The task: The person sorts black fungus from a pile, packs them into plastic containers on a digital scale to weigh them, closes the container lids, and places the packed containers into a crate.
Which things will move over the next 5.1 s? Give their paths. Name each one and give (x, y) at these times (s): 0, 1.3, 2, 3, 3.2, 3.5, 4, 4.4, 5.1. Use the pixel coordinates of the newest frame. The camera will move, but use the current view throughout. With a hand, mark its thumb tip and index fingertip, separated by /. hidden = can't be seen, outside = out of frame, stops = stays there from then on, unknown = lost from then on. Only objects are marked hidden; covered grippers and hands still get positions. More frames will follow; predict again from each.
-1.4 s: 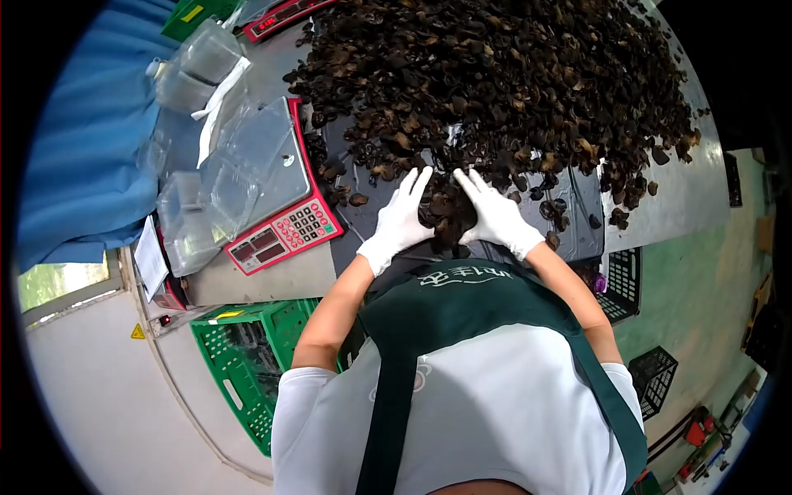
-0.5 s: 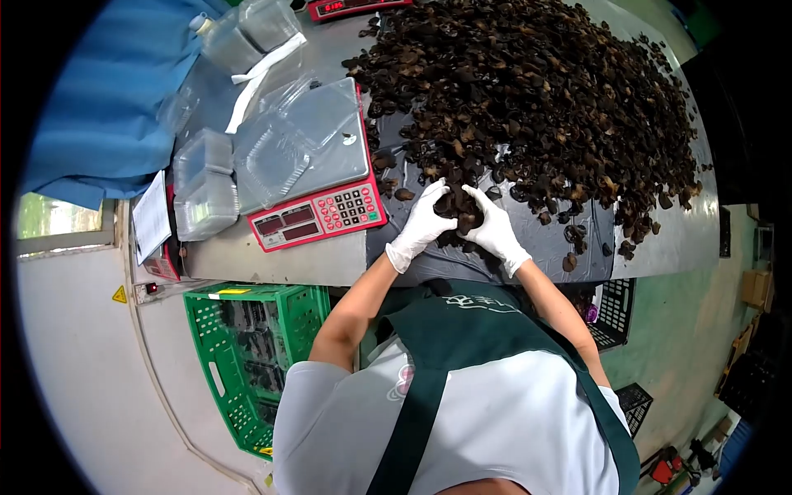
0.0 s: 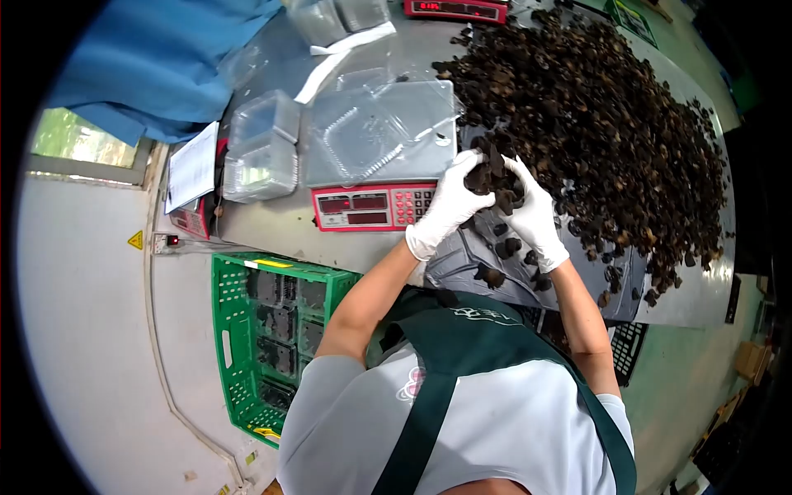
clear plastic clamshell container: (365, 134) (389, 144) (402, 139) (394, 138) (394, 138) (394, 138) (394, 138) (394, 138) (402, 137)
large handful of black fungus: (494, 177) (390, 148) (409, 147) (396, 148) (396, 148) (396, 148) (396, 148) (396, 148) (404, 148)
small handful of black fungus: hidden hidden (525, 264) (542, 272) (540, 270) (530, 240) (503, 230) (430, 193) hidden
few pieces of black fungus: hidden hidden hidden (596, 267) (596, 266) (588, 261) (571, 238) (504, 189) (439, 138)
left hand: (491, 196)/(486, 160) (370, 132)/(359, 112) (391, 136)/(370, 123) (535, 281)/(557, 259) (534, 275)/(548, 262) (539, 233)/(541, 230) (492, 209)/(518, 206) (430, 187)/(439, 174) (376, 122)/(381, 110)
right hand: (494, 202)/(504, 158) (573, 196)/(570, 188) (650, 323)/(652, 321) (595, 267)/(607, 260) (591, 270)/(607, 259) (587, 264)/(597, 251) (575, 228)/(568, 232) (499, 192)/(494, 186) (428, 141)/(442, 112)

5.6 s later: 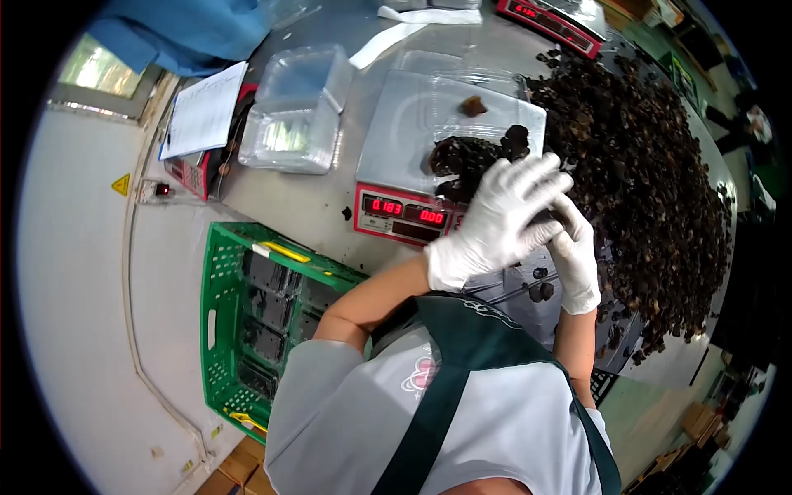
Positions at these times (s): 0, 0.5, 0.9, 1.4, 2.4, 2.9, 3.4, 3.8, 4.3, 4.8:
clear plastic clamshell container: (476, 155) (476, 155) (476, 155) (476, 155) (487, 165) (490, 174) (489, 173) (490, 172) (485, 164) (478, 162)
large handful of black fungus: (473, 166) (473, 166) (473, 166) (473, 166) (473, 166) (489, 172) (488, 171) (490, 169) (484, 161) (478, 160)
brown piece of fungus: (473, 106) (473, 106) (473, 106) (500, 87) hidden hidden hidden hidden hidden hidden
left hand: (557, 224)/(560, 175) (411, 106)/(408, 91) (427, 99)/(423, 88) (424, 101)/(422, 90) (412, 96)/(428, 84) (439, 181)/(439, 161) (437, 202)/(428, 171) (438, 206)/(434, 192) (447, 207)/(445, 200) (433, 196)/(431, 188)
right hand: (554, 234)/(542, 188) (591, 230)/(605, 220) (572, 151)/(578, 135) (498, 99)/(493, 84) (534, 164)/(538, 139) (565, 193)/(561, 176) (538, 213)/(548, 181) (535, 215)/(558, 188) (547, 183)/(544, 190) (531, 195)/(532, 196)

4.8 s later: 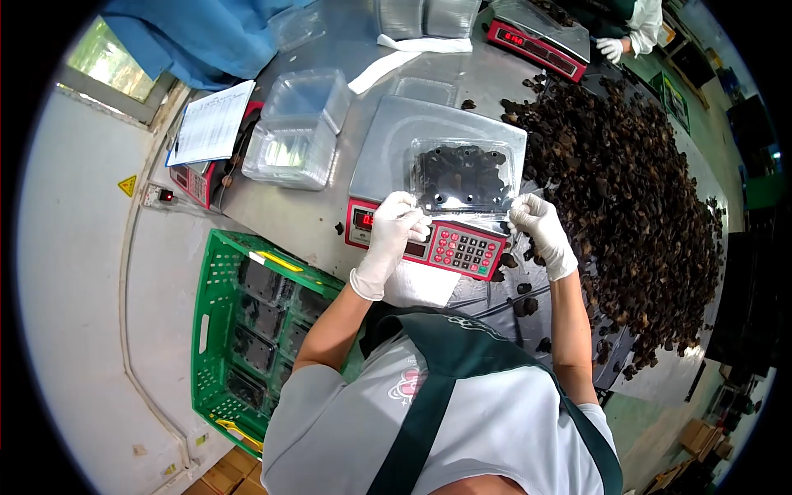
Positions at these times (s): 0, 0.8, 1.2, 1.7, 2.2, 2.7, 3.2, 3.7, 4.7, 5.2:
clear plastic clamshell container: (460, 179) (450, 259) (446, 261) (442, 261) (375, 285) (250, 318) (243, 294) hidden hidden hidden
clear plastic clamshell container: hidden hidden hidden hidden hidden (282, 150) (282, 150) (295, 140) (490, 192) (505, 195)
large handful of black fungus: (460, 177) (447, 266) (443, 266) (445, 258) (381, 293) (250, 317) (243, 294) hidden hidden hidden
left hand: (418, 210)/(416, 203) (387, 206)/(391, 200) (383, 212)/(393, 202) (398, 224)/(397, 196) (319, 310)/(327, 269) (241, 312)/(229, 334) (249, 228)/(235, 215) (271, 173)/(271, 167) (482, 246)/(483, 211) (562, 353)/(589, 333)
right hand: (510, 209)/(511, 210) (524, 234)/(526, 238) (520, 234)/(525, 243) (513, 240)/(515, 244) (430, 302)/(422, 299) (425, 309)/(423, 309) (455, 301)/(452, 299) (503, 308)/(502, 307) (553, 355)/(561, 346) (587, 359)/(613, 353)

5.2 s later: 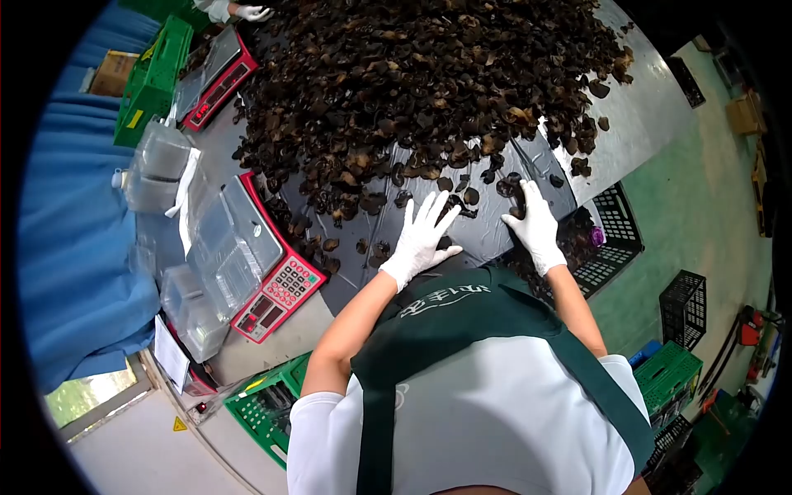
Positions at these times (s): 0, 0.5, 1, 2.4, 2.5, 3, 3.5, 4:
left hand: (458, 249)/(457, 206) (432, 215)/(434, 196) (439, 175)/(426, 140) (438, 180)/(424, 151) (446, 166)/(429, 130) (436, 217)/(432, 190) (429, 264)/(414, 215) (449, 225)/(439, 180)
right hand: (504, 217)/(524, 181) (458, 224)/(453, 202) (466, 163)/(475, 141) (468, 149)/(470, 130) (462, 150)/(467, 129) (496, 172)/(492, 160) (479, 223)/(479, 191) (474, 192)/(463, 178)

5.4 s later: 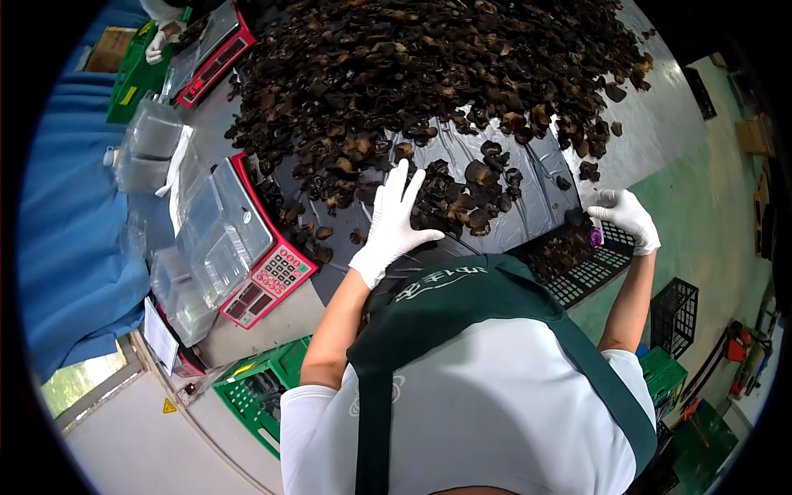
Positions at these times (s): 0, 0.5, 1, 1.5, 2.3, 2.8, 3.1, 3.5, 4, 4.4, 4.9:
handful of black fungus: (448, 198) (470, 197) (461, 180) (366, 160) (212, 261) (215, 268) stops
handful of black fungus: hidden hidden hidden hidden hidden (420, 196) (415, 179) (393, 165) (423, 177) (431, 173) (347, 187)
left hand: (438, 237)/(421, 171) (465, 237)/(468, 169) (473, 206)/(481, 180) (383, 158)/(377, 148) (220, 256)/(185, 249) (404, 267)/(366, 220) (421, 228)/(384, 173) (397, 194)/(377, 144) (431, 209)/(397, 148) (438, 188)/(432, 148) (356, 192)/(340, 166)
right hand: (589, 212)/(591, 203) (475, 217)/(480, 175) (505, 191)/(511, 160) (491, 212)/(505, 172) (431, 189)/(427, 147) (447, 239)/(454, 171) (426, 197)/(432, 129) (401, 180)/(388, 145) (431, 198)/(435, 142) (447, 178)/(447, 140) (449, 185)/(449, 152)

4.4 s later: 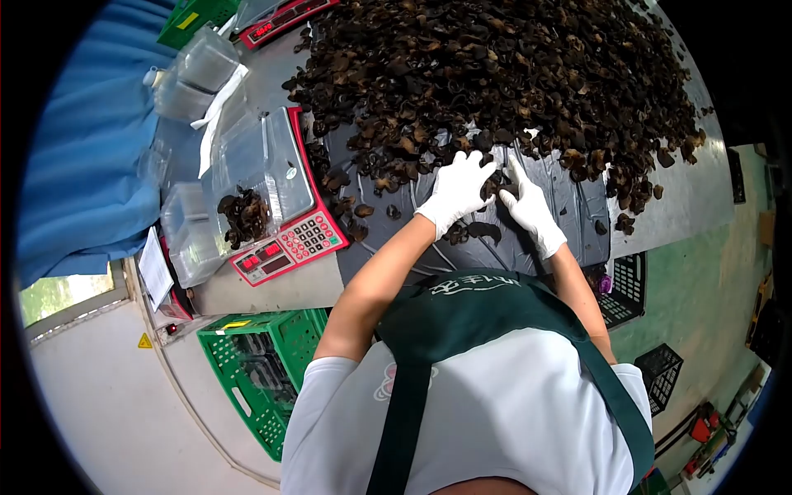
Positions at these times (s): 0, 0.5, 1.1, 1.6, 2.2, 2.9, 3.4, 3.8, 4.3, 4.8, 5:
clear plastic clamshell container: (244, 204) (244, 204) (238, 193) (232, 200) (235, 202) (237, 200) (235, 202) (235, 202) (235, 202) (229, 203) (227, 214)
handful of black fungus: (485, 183) (407, 172) (240, 202) (237, 206) (238, 208) stops
small clump of black fungus: hidden hidden hidden hidden (464, 159) (283, 185) hidden hidden hidden hidden hidden
left hand: (490, 199)/(495, 160) (419, 180)/(411, 151) (255, 209)/(218, 193) (216, 235)/(195, 226) (212, 247)/(201, 242) (229, 242)/(213, 226) (201, 249)/(192, 236) (196, 208)/(190, 196) (174, 196)/(184, 180) (170, 204)/(187, 183) (190, 231)/(198, 220)
right hand: (502, 193)/(511, 156) (503, 200)/(511, 169) (499, 181)/(501, 160) (449, 173)/(441, 140) (475, 166)/(478, 154) (282, 197)/(285, 182) (246, 206)/(240, 187) (343, 184)/(344, 170) (314, 183)/(316, 171) (305, 180)/(305, 168) (299, 185)/(299, 170)

